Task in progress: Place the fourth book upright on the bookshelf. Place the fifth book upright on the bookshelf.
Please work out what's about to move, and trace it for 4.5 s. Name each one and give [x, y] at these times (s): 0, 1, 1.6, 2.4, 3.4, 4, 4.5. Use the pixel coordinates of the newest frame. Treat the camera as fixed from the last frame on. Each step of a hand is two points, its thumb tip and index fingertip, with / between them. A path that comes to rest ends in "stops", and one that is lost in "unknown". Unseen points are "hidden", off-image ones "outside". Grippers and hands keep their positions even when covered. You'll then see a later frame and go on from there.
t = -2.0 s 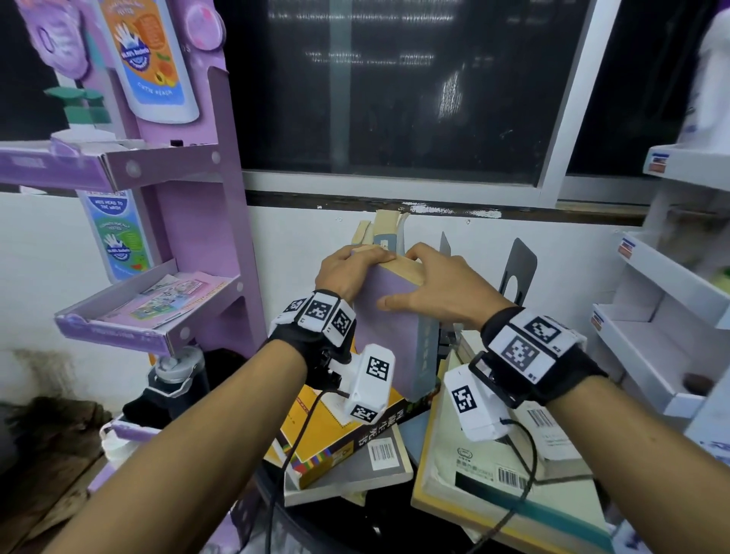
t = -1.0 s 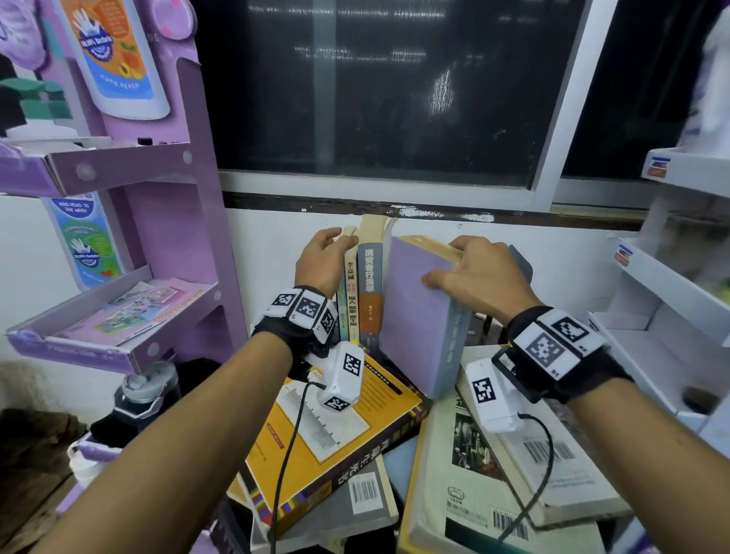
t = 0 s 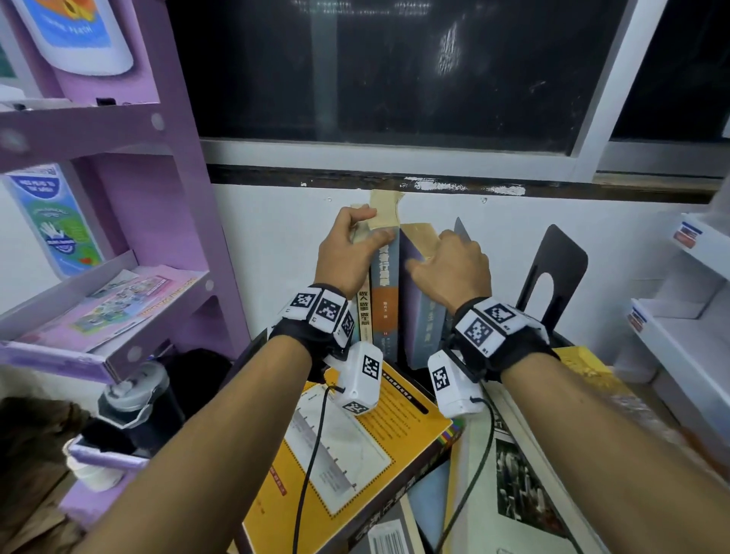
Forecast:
lavender book with blue spine: [420, 308] [416, 313] [413, 311] [415, 308] [498, 352] stops
white and gold patterned book: [593, 383] [593, 383] [593, 383] [593, 383] [593, 383] [606, 460] [599, 455]
left hand: [390, 228]/[376, 215] [393, 226]/[376, 213] [393, 226]/[378, 214] [392, 226]/[378, 213] [438, 294]/[414, 275] [556, 376]/[478, 358] [535, 386]/[486, 370]
right hand: [410, 257]/[435, 252] [391, 299]/[423, 253] [389, 294]/[419, 254] [395, 291]/[430, 244] [541, 350]/[554, 309] [623, 413]/[632, 389] [631, 444]/[628, 414]

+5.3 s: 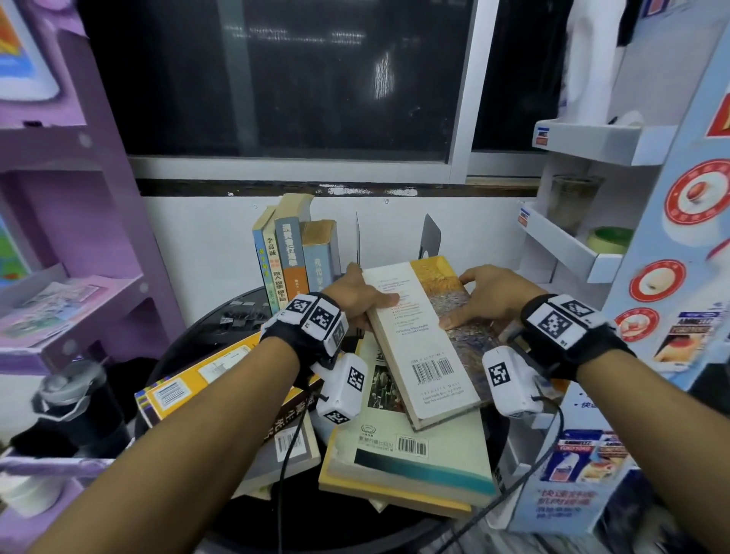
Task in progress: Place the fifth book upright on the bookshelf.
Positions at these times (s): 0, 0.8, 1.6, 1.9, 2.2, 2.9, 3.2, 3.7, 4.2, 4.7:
white and gold patterned book: [433, 337] [404, 297] [401, 305] [395, 310] [378, 300] [354, 254] [356, 243] [360, 240] [346, 238] [338, 245]
left hand: [393, 301]/[370, 285] [399, 222]/[367, 217] [380, 239]/[374, 229] [375, 232]/[375, 234] [344, 204]/[345, 197] [319, 231]/[296, 207] [319, 240]/[296, 202] [315, 242]/[292, 204] [317, 243]/[297, 206] [319, 243]/[299, 207]
right hand: [436, 325]/[454, 287] [405, 294]/[445, 248] [418, 260]/[408, 233] [395, 265]/[395, 230] [377, 246]/[385, 224] [351, 206]/[361, 189] [355, 200]/[364, 182] [362, 193]/[376, 177] [349, 188]/[361, 183] [336, 201]/[350, 194]

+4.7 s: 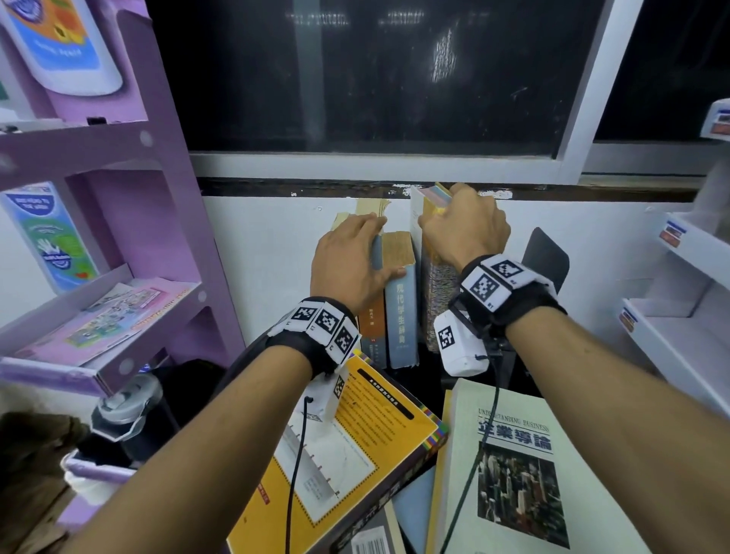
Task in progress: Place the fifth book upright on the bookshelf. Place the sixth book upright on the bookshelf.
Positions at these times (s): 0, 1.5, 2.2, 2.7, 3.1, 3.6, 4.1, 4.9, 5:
white and gold patterned book: [436, 276] [438, 295] [437, 298] [438, 310] stops
yellow book with black spine: [336, 455] [336, 455] [336, 455] [336, 455] [336, 455] [322, 454] [322, 458] [333, 367] [339, 368]
left hand: [404, 267]/[381, 219] [413, 270]/[395, 220] [410, 270]/[393, 218] [357, 294]/[336, 246] [336, 380]/[312, 339] [314, 423]/[296, 372] [309, 425]/[292, 370] [309, 353]/[288, 305] [314, 356]/[290, 304]
right hand: [430, 214]/[447, 204] [421, 296]/[428, 219] [413, 295]/[429, 220] [414, 307]/[429, 234] [374, 387]/[399, 316] [363, 453]/[400, 398] [360, 445]/[405, 425] [360, 332]/[378, 255] [359, 333]/[373, 252]

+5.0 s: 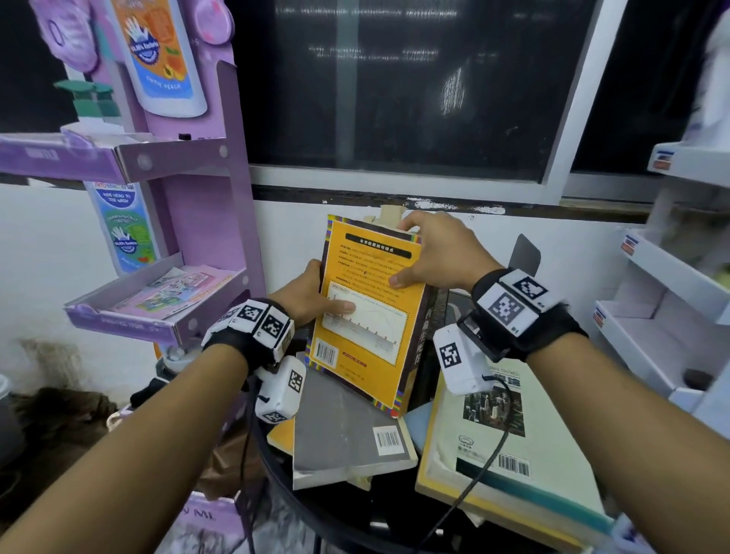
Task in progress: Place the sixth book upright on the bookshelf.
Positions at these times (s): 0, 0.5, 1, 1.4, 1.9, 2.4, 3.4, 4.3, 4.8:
yellow book with black spine: [370, 311] [371, 315] [373, 317] [387, 308] [476, 293] [524, 284] [480, 264] [461, 274] [459, 274]
left hand: [351, 305]/[333, 272] [358, 244]/[339, 237] [355, 212]/[344, 211] [372, 198]/[357, 205] [403, 180]/[421, 196] [461, 216]/[452, 215] [451, 241]/[442, 222] [454, 249]/[447, 221] [464, 269]/[447, 221]
right hand: [387, 281]/[398, 231] [388, 257]/[398, 234] [385, 278]/[390, 233] [393, 263]/[396, 218] [486, 223]/[490, 189] [531, 217]/[541, 188] [487, 214]/[495, 199] [458, 225]/[468, 211] [449, 252]/[461, 211]

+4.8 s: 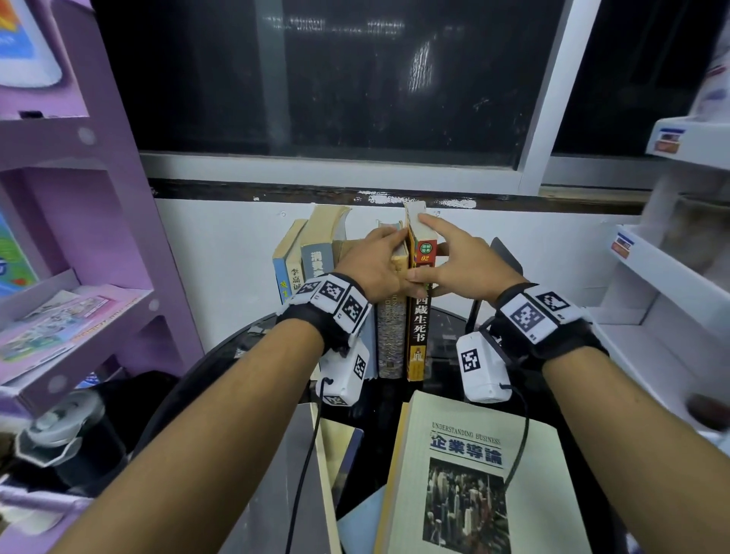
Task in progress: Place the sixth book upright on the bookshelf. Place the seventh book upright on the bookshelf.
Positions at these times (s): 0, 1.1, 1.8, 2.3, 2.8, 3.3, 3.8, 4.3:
yellow book with black spine: [420, 297] [422, 298] [433, 328] stops
pale green book with city photo: [479, 482] [479, 482] [479, 482] [459, 464] [460, 461] [452, 462] [447, 457] [442, 421]
left hand: [425, 293]/[403, 226] [425, 290]/[407, 230] [423, 327]/[401, 257] [442, 420]/[412, 361] [453, 470]/[431, 429] [448, 463]/[404, 420] [434, 466]/[409, 426] [402, 425]/[382, 361]
right hand: [405, 274]/[419, 214] [411, 276]/[425, 214] [453, 338]/[458, 296] [491, 420]/[520, 386] [513, 472]/[545, 461] [507, 476]/[534, 454] [508, 477]/[533, 439] [510, 431]/[529, 358]

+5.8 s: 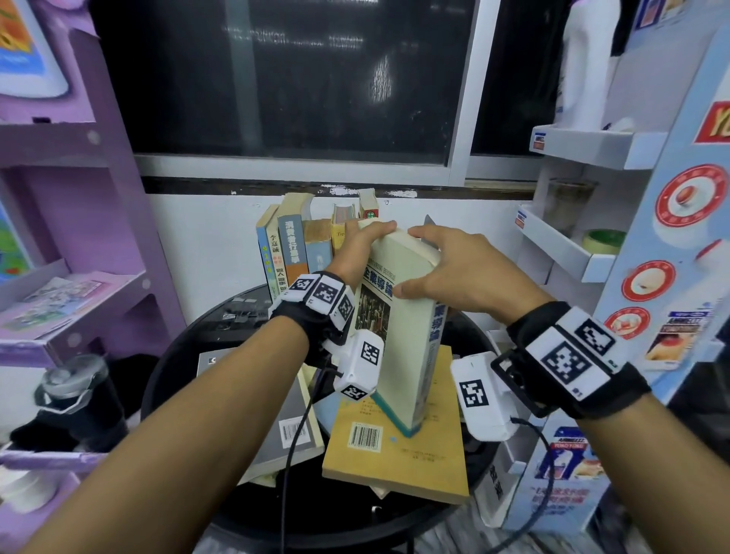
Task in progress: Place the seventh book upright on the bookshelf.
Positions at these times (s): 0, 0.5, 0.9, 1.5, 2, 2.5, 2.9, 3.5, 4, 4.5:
pale green book with city photo: [399, 326] [410, 315] [427, 292] [406, 255] [393, 254] [384, 253] stops
left hand: [395, 223]/[375, 227] [392, 207]/[387, 211] [375, 203]/[361, 193] [380, 209]/[373, 196] [378, 215]/[374, 203] stops
right hand: [390, 285]/[406, 224] [418, 264]/[428, 219] [437, 244]/[441, 214] [413, 218]/[420, 204] [396, 225]/[401, 212] [377, 220]/[385, 201] [378, 253]/[384, 203] [376, 253]/[379, 202] [373, 254]/[381, 202] [375, 253]/[385, 203]

